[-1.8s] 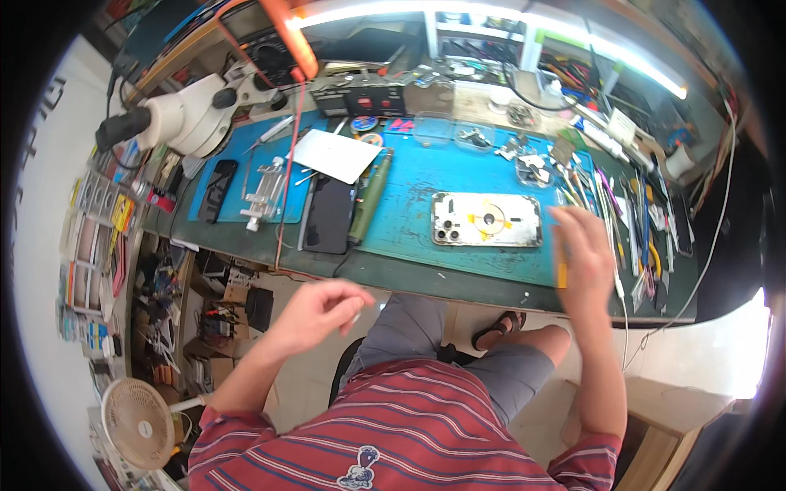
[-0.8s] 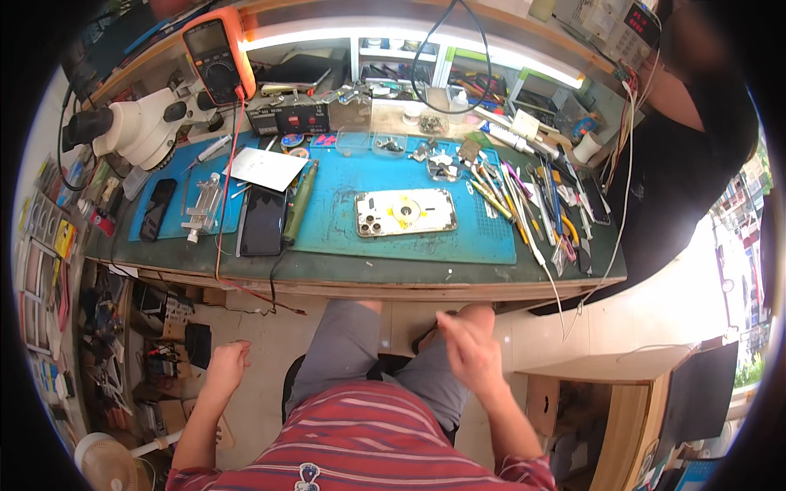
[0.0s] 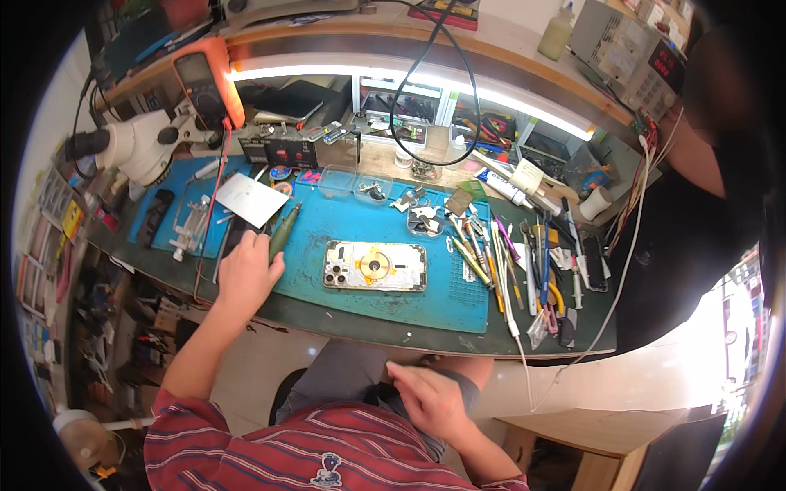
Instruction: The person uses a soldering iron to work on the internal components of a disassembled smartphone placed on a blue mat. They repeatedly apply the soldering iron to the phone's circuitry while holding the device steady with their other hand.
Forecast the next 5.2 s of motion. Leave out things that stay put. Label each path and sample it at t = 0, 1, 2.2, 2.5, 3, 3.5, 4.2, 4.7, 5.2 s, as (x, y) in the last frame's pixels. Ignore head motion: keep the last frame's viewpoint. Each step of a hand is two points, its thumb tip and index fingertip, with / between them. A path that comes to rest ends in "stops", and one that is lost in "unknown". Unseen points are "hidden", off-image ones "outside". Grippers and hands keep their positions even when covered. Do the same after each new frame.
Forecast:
green corded pen-style tool: (282, 233) (516, 373) (494, 337) (478, 305) (472, 299) (476, 301) (471, 300) (468, 303) (465, 303)
left hand: (275, 257)/(264, 243) (379, 303)/(369, 247) (344, 297)/(372, 252) (341, 290)/(367, 242) (359, 295)/(374, 237) (359, 295)/(373, 237) unknown
right hand: (402, 387)/(394, 365) (513, 376)/(510, 360) (498, 359)/(495, 317) (500, 324)/(481, 289) (493, 313)/(471, 284) (495, 315)/(475, 287) (491, 317)/(472, 284) (491, 317)/(469, 287) (488, 316)/(465, 289)

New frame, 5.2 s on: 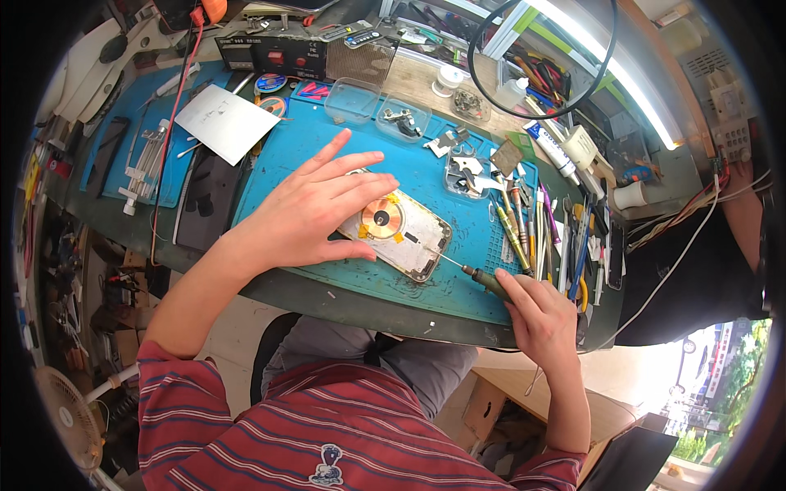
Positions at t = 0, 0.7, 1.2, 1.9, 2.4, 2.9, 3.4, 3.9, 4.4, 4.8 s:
green corded pen-style tool: (493, 284) (499, 294) (411, 386) (419, 413) (500, 301) (489, 300) (494, 293) (487, 292) (492, 303) (377, 390)
right hand: (512, 301)/(498, 270) (510, 314)/(503, 280) (451, 400)/(422, 375) (456, 438)/(439, 405) (513, 327)/(510, 288) (508, 323)/(498, 285) (508, 316)/(504, 277) (507, 314)/(496, 277) (505, 324)/(496, 289) (430, 402)/(390, 376)

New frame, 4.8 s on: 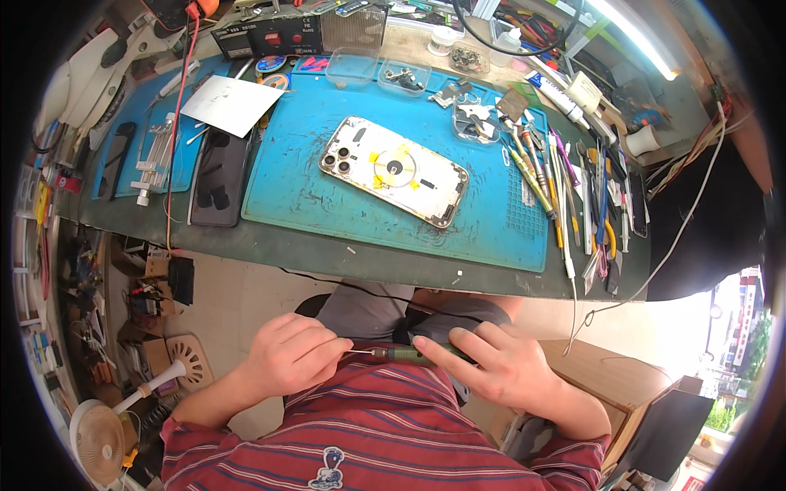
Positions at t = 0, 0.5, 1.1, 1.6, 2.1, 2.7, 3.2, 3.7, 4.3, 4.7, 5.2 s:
green corded pen-style tool: (408, 355) (413, 380) (483, 327) (528, 304) (505, 256) (497, 257) (496, 252) (495, 252) (495, 250) (494, 250) (494, 257)
left hand: (334, 348)/(344, 342) (287, 336)/(289, 334) (342, 324)/(357, 306) (364, 297)/(373, 305) (387, 261)/(390, 216) stops
right hand: (465, 364)/(420, 337) (469, 393)/(433, 366) (477, 348)/(485, 304) (517, 326)/(540, 276) (528, 287)/(519, 243) (519, 288)/(508, 246) (517, 285)/(507, 242) (514, 284)/(504, 243) (516, 284)/(506, 240) (513, 282)/(502, 241) (515, 286)/(502, 246)

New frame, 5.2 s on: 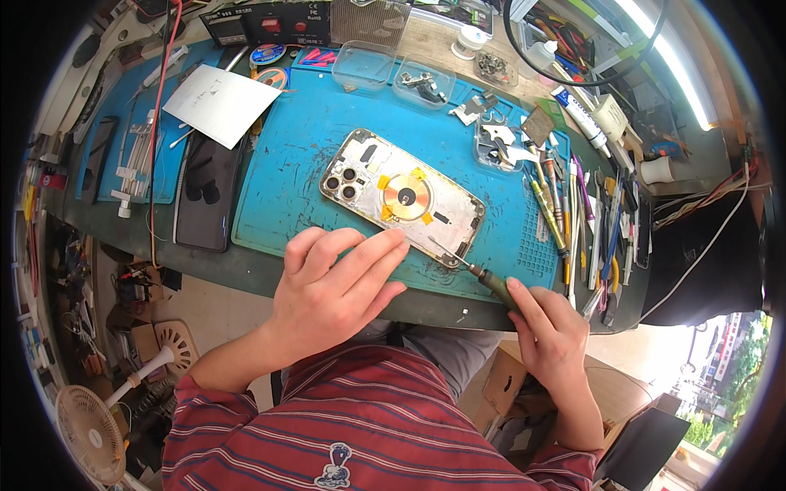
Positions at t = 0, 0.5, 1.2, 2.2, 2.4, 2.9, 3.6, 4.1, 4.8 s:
green corded pen-style tool: (499, 287) (503, 292) (498, 299) (501, 305) (501, 305) (495, 298) (496, 296) (490, 296) (483, 288)
right hand: (516, 315)/(510, 281) (519, 318)/(514, 286) (519, 323)/(510, 294) (520, 330)/(511, 300) (523, 331)/(512, 301) (516, 325)/(506, 295) (509, 326)/(508, 291) (505, 324)/(499, 290) (501, 321)/(494, 285)

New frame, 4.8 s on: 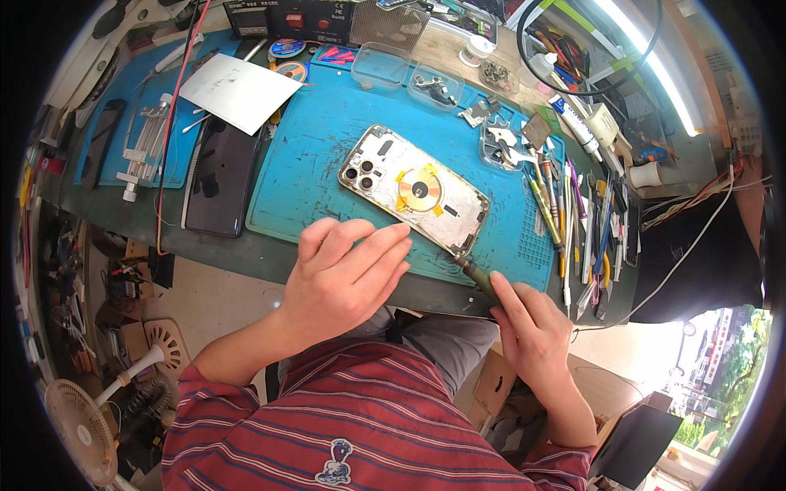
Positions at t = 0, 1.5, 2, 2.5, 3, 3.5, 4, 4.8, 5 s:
green corded pen-style tool: (484, 280) (483, 275) (393, 336) (318, 367) (320, 370) (301, 388) (306, 389) (304, 383) (315, 384)
slim blue-handled tool: (601, 249) (601, 249) (601, 249) (601, 249) (601, 249) (601, 249) (594, 212) (611, 225) (593, 223)
left hand: (389, 264)/(400, 243) (392, 258)/(399, 241) (334, 284)/(378, 289) (254, 302)/(278, 306) (248, 299)/(272, 301) (244, 271)/(260, 304) (325, 298)/(336, 328) (336, 297)/(344, 326) (353, 304)/(362, 330)
right hand: (501, 312)/(496, 276) (493, 305)/(489, 267) (395, 356)/(393, 308) (332, 390)/(317, 345) (324, 386)/(320, 347) (471, 322)/(490, 299) (578, 218)/(604, 191) (642, 165)/(657, 151) (632, 153)/(653, 137)

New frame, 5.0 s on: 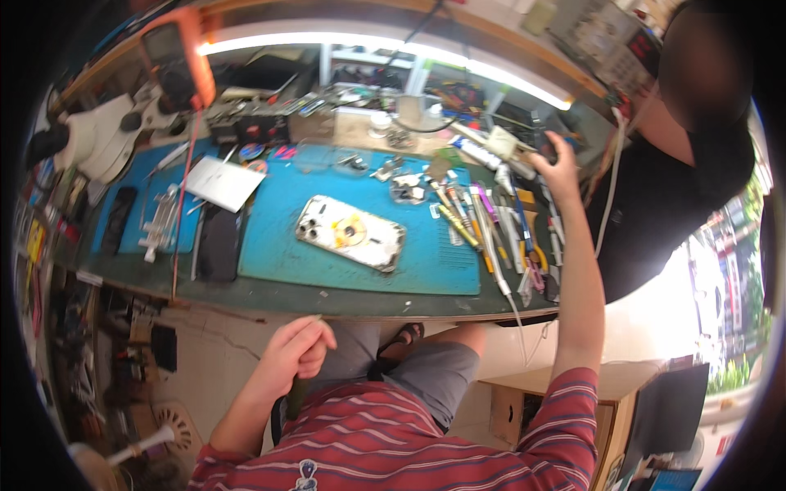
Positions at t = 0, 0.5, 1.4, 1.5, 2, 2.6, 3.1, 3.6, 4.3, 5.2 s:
green corded pen-style tool: (297, 393) hidden hidden hidden (249, 385) hidden hidden (324, 352) (472, 295) (450, 288)
black-handled pliers: (544, 147) (395, 340) (359, 359) (360, 363) (366, 386) (317, 371) (471, 262) stops
left hand: (317, 324)/(328, 345) (341, 331)/(348, 325) (340, 355)/(336, 349) (341, 359)/(333, 356) (331, 376)/(300, 380) (298, 369)/(297, 369) (246, 365)/(245, 368) (250, 283)/(279, 312) (343, 274)/(360, 214) (336, 278)/(365, 210)
right hand: (531, 154)/(547, 132) (387, 348)/(378, 308) (352, 373)/(347, 339) (355, 375)/(350, 347) (368, 392)/(361, 370) (331, 375)/(319, 352) (457, 270)/(479, 243) (329, 396)/(326, 338) (482, 316)/(479, 277) (474, 305)/(457, 271)

